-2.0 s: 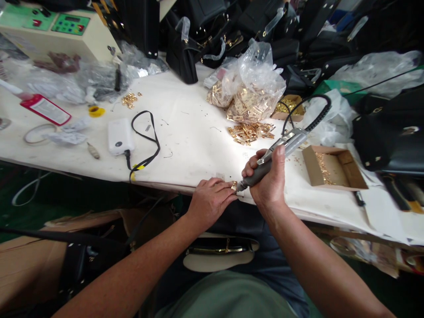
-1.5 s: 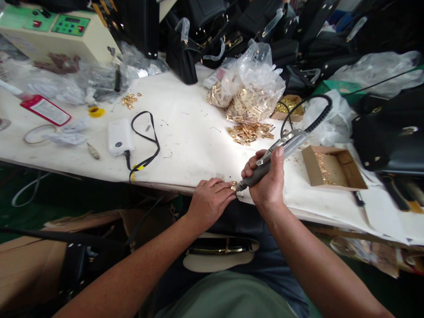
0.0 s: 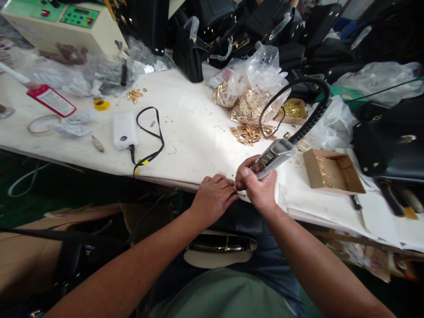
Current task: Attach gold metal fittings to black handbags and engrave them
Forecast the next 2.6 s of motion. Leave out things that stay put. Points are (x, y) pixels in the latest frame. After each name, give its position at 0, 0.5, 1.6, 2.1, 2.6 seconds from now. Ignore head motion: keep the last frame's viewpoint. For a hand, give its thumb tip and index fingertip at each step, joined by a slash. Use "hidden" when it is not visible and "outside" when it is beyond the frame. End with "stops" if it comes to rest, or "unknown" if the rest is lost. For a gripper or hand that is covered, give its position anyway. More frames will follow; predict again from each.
grey electric screwdriver: (268, 161) (262, 165) (282, 148) (263, 163) (285, 174)
black handbag with gold fittings: (222, 230) (222, 230) (226, 232) (230, 230) (238, 248)
left hand: (238, 197)/(238, 191) (238, 196)/(238, 187) (236, 196)/(235, 188) (236, 197)/(231, 194) (241, 215)/(236, 212)
right hand: (240, 167)/(242, 173) (235, 175)/(239, 177) (269, 145)/(254, 158) (263, 168)/(266, 155) (252, 212)/(248, 212)

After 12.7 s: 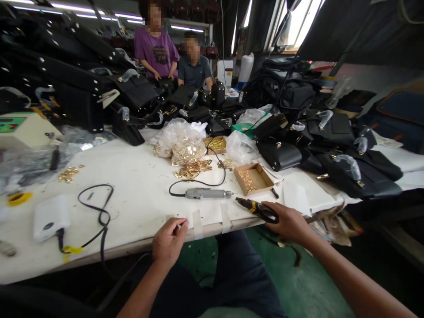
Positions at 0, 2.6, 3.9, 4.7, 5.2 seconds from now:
black and yellow pliers: (257, 208) (191, 223) (267, 204) (272, 204) (272, 204)
small silver and black hand tool: hidden hidden hidden (258, 235) (207, 254)
left hand: (187, 223)/(188, 223) (184, 231)/(190, 221) (224, 243)/(226, 238) (205, 275)/(208, 274) outside/(199, 313)
right hand: (270, 221)/(262, 204) (175, 263)/(190, 228) (274, 212)/(277, 196) (255, 246)/(253, 231) (203, 265)/(205, 261)

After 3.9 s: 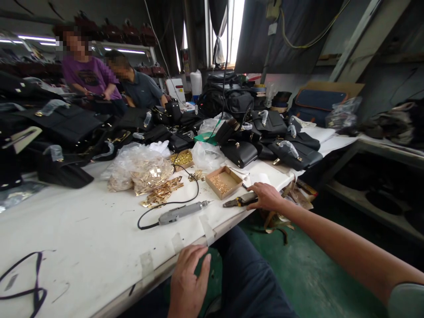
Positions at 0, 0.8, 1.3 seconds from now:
small silver and black hand tool: hidden (239, 234) (197, 278)
left hand: (208, 257)/(209, 251) (198, 303)/(203, 300) outside
right hand: (248, 207)/(247, 191) (238, 245)/(234, 232) (195, 292)/(198, 287)

